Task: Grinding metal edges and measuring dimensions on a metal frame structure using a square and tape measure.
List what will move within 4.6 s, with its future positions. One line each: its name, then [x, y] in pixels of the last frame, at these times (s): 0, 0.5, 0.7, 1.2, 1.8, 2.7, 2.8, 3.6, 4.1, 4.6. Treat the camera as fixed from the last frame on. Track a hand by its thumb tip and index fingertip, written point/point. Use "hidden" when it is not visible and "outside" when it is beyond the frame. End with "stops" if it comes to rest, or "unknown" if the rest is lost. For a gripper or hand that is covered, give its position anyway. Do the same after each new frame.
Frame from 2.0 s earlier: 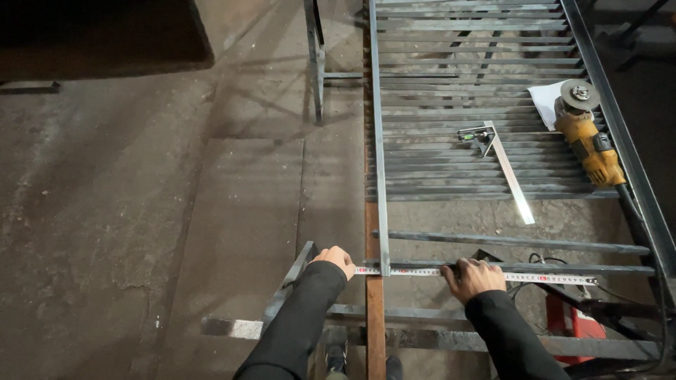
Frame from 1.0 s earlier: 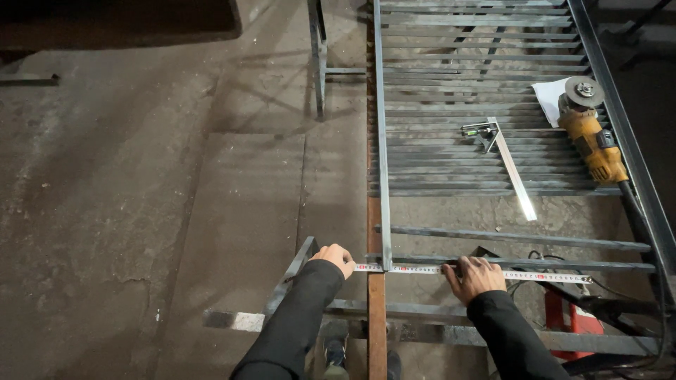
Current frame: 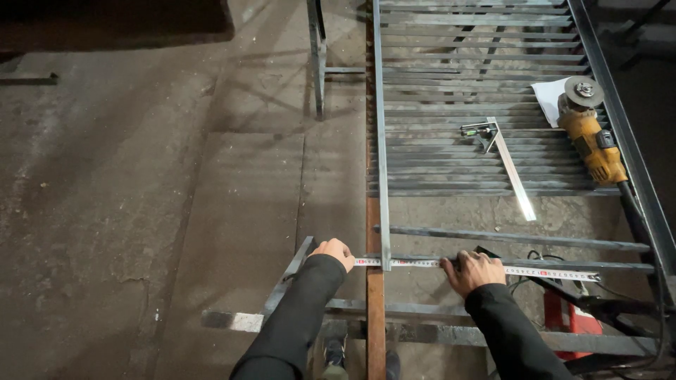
tape measure with white blade: [435, 264] [435, 263] [435, 264] [436, 262] [437, 263] [451, 263] [451, 262] [450, 263] [453, 262] [456, 261]
left hand: [349, 258]/[348, 257] [350, 255]/[349, 255] [350, 255]/[351, 257] [352, 255]/[356, 257] stops
right hand: [443, 261]/[462, 266] [444, 261]/[462, 266] [444, 261]/[462, 266] [446, 260]/[467, 263] [446, 262]/[465, 261] [398, 278]/[405, 254] [398, 278]/[404, 253] [394, 275]/[398, 253] [404, 266]/[403, 255] [411, 266]/[409, 257]

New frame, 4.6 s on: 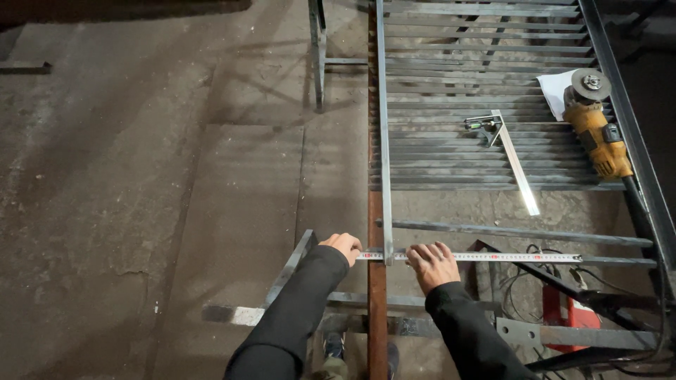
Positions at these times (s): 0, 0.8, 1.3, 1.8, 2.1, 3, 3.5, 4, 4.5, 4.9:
left hand: [356, 251]/[357, 250] [355, 255]/[355, 255] [346, 254]/[345, 253] [338, 251]/[339, 251] [337, 250]/[338, 250] [334, 250]/[333, 250] stops
right hand: [411, 261]/[410, 252] [415, 262]/[416, 252] [422, 265]/[421, 254] [423, 264]/[423, 257] [421, 264]/[421, 255] [417, 262]/[418, 255] [401, 267]/[406, 250] [398, 266]/[402, 248] stops

